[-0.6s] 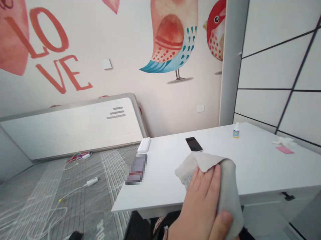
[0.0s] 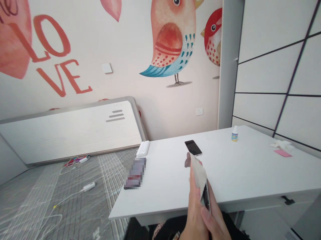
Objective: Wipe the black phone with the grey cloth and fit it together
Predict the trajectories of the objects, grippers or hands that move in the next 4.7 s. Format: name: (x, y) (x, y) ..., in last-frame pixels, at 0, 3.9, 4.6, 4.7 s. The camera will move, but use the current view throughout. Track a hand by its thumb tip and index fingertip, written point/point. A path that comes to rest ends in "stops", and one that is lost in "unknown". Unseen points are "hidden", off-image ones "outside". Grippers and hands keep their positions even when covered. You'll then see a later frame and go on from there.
grey cloth: hidden (184, 163) (189, 187) (189, 187)
black phone: (206, 198) (196, 174) (180, 160) (179, 157)
right hand: (200, 196)/(195, 175) (188, 166)/(190, 151) (178, 147)/(178, 148) (177, 143)/(176, 143)

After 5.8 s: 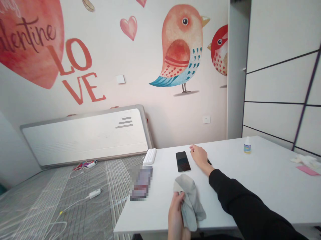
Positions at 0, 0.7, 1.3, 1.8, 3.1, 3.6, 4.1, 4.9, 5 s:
grey cloth: (190, 200) (201, 183) stops
black phone with light-coloured edges: (209, 161) (201, 151) (192, 150) (193, 156) (186, 159) (183, 156) (184, 155) stops
left hand: (184, 192)/(184, 188) (195, 161)/(194, 157) (192, 153)/(191, 152) (186, 154)/(185, 154) (178, 147)/(177, 145) (174, 147)/(173, 145) stops
right hand: (189, 150)/(191, 149) (198, 156)/(203, 144) (201, 148)/(202, 141) (201, 147)/(200, 146) (195, 157)/(194, 160) (193, 166)/(187, 157) (191, 164)/(188, 156) (191, 160)/(189, 154) (191, 159)/(189, 153)

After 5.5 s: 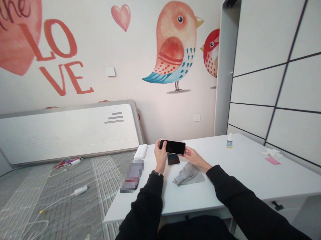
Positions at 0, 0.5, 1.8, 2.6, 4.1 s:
black phone with light-coloured edges: (173, 147) (173, 147) (171, 147) (178, 146) (167, 149)
clear phone case: hidden hidden (181, 149) (183, 145) (188, 156)
left hand: (165, 141)/(164, 139) (165, 140)/(163, 139) (166, 141)/(164, 139) (182, 152)/(177, 145) (166, 141)/(171, 146)
right hand: (181, 155)/(178, 149) (181, 154)/(178, 148) (180, 156)/(176, 152) (186, 148)/(183, 148) (187, 153)/(187, 156)

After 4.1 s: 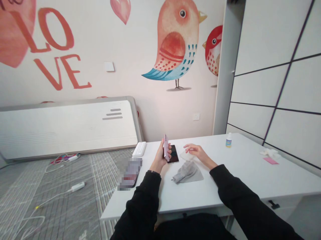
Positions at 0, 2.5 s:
grey cloth: (187, 172) (168, 156)
black phone with light-coloured edges: (166, 147) (174, 143)
left hand: (165, 139)/(171, 144) (170, 143)/(178, 140)
right hand: (186, 152)/(186, 154) (171, 161)/(169, 147)

